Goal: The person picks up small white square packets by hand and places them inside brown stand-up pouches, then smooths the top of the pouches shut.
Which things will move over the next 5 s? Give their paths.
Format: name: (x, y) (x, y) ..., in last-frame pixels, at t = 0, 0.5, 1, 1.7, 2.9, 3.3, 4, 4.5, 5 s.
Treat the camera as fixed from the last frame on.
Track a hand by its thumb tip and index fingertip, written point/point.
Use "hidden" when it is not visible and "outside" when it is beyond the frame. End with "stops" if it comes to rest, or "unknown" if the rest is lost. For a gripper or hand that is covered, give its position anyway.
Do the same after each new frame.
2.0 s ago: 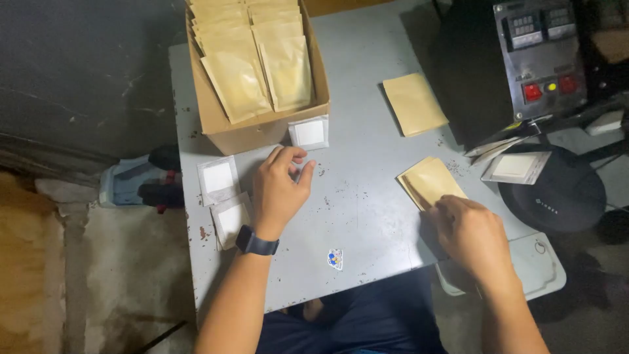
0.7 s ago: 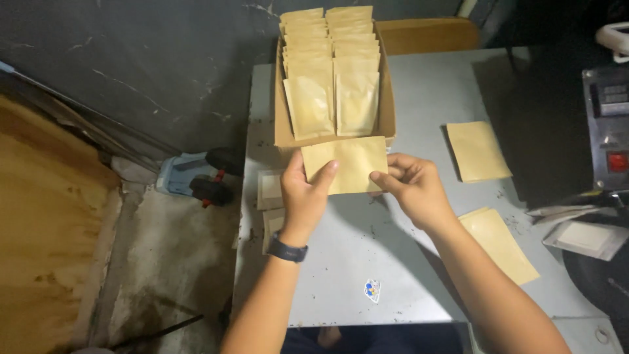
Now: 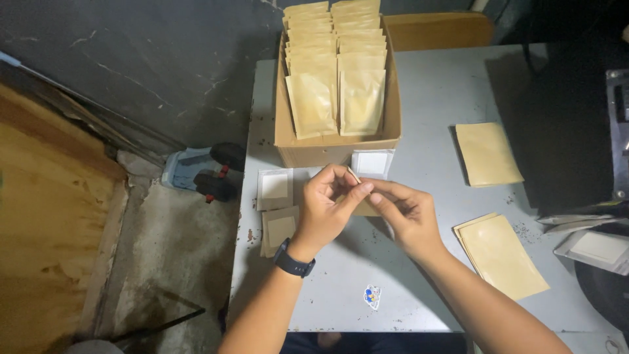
brown paper pouch: (362, 197) (366, 196) (364, 196) (367, 195) (344, 184) (336, 181) (327, 191) (303, 184) (297, 181)
left hand: (372, 185)/(356, 187) (370, 186)/(358, 184) (373, 185)/(363, 183) (371, 191)/(361, 186) (365, 195)/(362, 200) (321, 164)/(328, 154) (324, 177)/(307, 146) (290, 163)/(284, 149) (287, 164)/(272, 147)
right hand: (371, 195)/(361, 181) (372, 189)/(364, 181) (375, 189)/(366, 182) (372, 189)/(362, 185) (368, 199)/(365, 195) (375, 204)/(368, 207) (364, 228)/(353, 227) (393, 171)/(407, 159) (374, 180)/(385, 174)

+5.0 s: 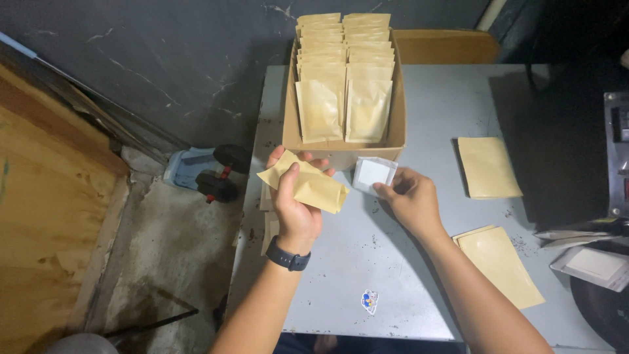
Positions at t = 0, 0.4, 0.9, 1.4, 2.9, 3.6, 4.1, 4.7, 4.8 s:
brown paper pouch: (304, 183) (297, 179) (306, 182) (310, 185) (323, 191) (318, 191) (311, 191) (308, 195) (306, 194)
small white square packet: (374, 175) (380, 184) (374, 187) (373, 190) (387, 190) (377, 200) (368, 202) (359, 213) (359, 214)
left hand: (295, 165)/(282, 148) (287, 164)/(269, 145) (305, 172)/(270, 150) (294, 168)/(278, 159) (305, 171)/(294, 168) (296, 165)/(288, 167) (286, 168)/(283, 167) (287, 174)/(287, 164) (284, 174)/(285, 164)
right hand: (378, 188)/(388, 182) (382, 195)/(378, 181) (374, 199)/(369, 183) (361, 215)/(365, 193) (371, 207)/(377, 197) (368, 215)/(360, 203) (372, 214)/(364, 215) (359, 227)/(355, 219) (372, 219)/(362, 217)

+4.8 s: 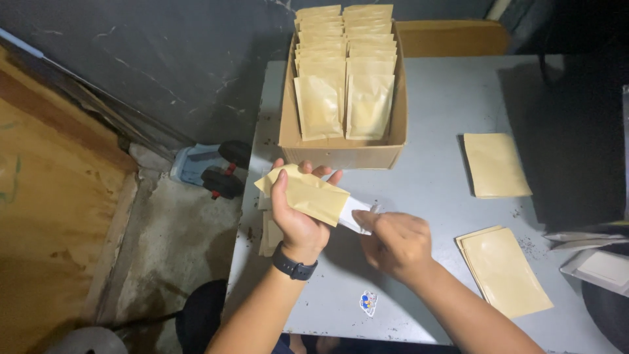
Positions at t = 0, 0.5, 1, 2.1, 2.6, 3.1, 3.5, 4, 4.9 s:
brown paper pouch: (304, 194) (311, 194) (313, 188) (326, 193) (358, 175) (345, 180) (336, 193) (354, 203) (354, 200)
small white square packet: (357, 215) (347, 231) (346, 236) (360, 236) (386, 217) hidden hidden hidden hidden
left hand: (281, 173)/(283, 163) (301, 178)/(309, 164) (319, 192)/(325, 158) (337, 196)/(342, 158) (351, 178)/(319, 147) (346, 192)/(329, 151) (341, 204)/(344, 143) (366, 220)/(371, 157) (357, 206)/(367, 158)
right hand: (371, 221)/(360, 218) (357, 225)/(355, 236) (357, 230)/(351, 223) (372, 219)/(351, 209) (391, 197)/(382, 202) (370, 213)/(363, 209) (361, 220)/(350, 219) (366, 218)/(356, 220) (382, 207)/(368, 209)

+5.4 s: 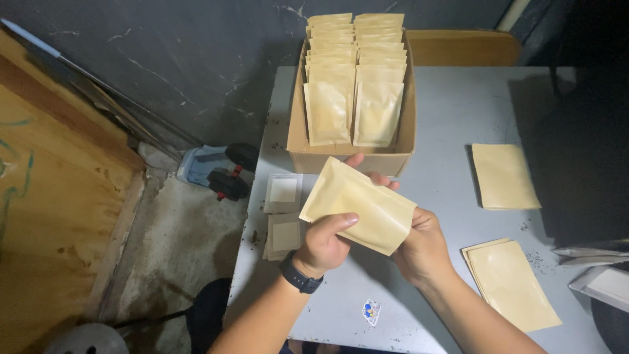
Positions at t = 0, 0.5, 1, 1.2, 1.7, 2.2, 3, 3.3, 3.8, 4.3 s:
brown paper pouch: (358, 206) (370, 216) (381, 193) (374, 171) (401, 186) (382, 177) (395, 188) (381, 175) (386, 173) (388, 202)
left hand: (356, 221)/(361, 155) (376, 235)/(392, 183) (356, 183)/(362, 181) (352, 178)/(355, 171) (384, 201)/(374, 219) (376, 195)/(371, 204) (406, 225)/(395, 200) (387, 211)/(371, 192) (385, 211)/(376, 200) (384, 207)/(379, 204)
right hand: (379, 213)/(371, 213) (390, 211)/(376, 205) (415, 192)/(395, 188) (393, 208)/(388, 192) (386, 193)/(389, 195) (379, 202)/(382, 198) (419, 189)/(405, 207) (386, 194)/(386, 196) (402, 191)/(390, 197) (397, 203)/(393, 223)

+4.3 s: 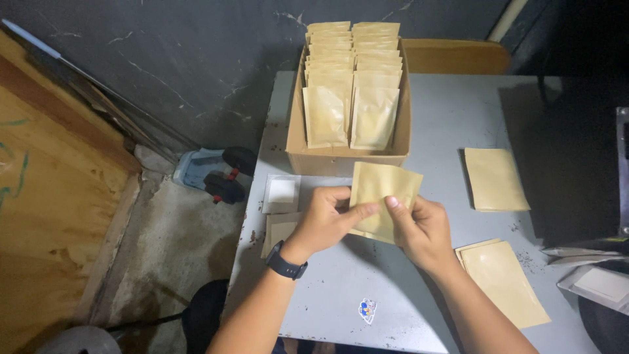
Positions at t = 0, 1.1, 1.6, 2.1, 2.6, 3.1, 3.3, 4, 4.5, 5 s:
brown paper pouch: (384, 202) (367, 214) (382, 212) (382, 182) (390, 185) (406, 141) (361, 107) (329, 113) stops
left hand: (381, 206)/(375, 204) (368, 187)/(361, 201) (383, 204)/(373, 213) (369, 192)/(357, 201) (377, 207)/(366, 205) (344, 185)/(337, 179) (341, 188)/(334, 174) (341, 186)/(335, 175) (293, 188)/(269, 174) (289, 202)/(270, 169)
right hand: (393, 203)/(389, 223) (380, 210)/(379, 230) (401, 198)/(393, 216) (374, 207)/(378, 213) (409, 182)/(413, 194) (427, 144)/(422, 161) (376, 106)/(386, 114) (339, 121)/(344, 106) (338, 120)/(347, 98) (361, 206)/(367, 191)

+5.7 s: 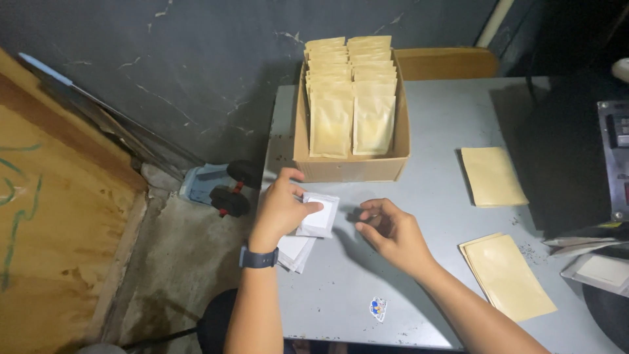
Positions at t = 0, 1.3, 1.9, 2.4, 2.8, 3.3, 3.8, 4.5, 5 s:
small white square packet: (317, 214) (383, 188) (382, 191) (380, 198) (375, 205) (379, 217) (379, 227) (383, 192) (378, 196)
left hand: (320, 209)/(302, 181) (373, 213)/(366, 187) (372, 204)/(369, 205) (383, 211)/(373, 221) (377, 195)/(371, 210) (391, 211)/(375, 221) (377, 206)/(371, 223) (387, 212)/(382, 209) (389, 217)/(382, 218)
right hand: (359, 228)/(361, 209) (373, 213)/(372, 214) (386, 204)/(387, 221) (377, 211)/(375, 220) (375, 219)/(371, 226) (386, 211)/(377, 222) (389, 208)/(380, 224) (396, 198)/(379, 208) (396, 199)/(378, 208)

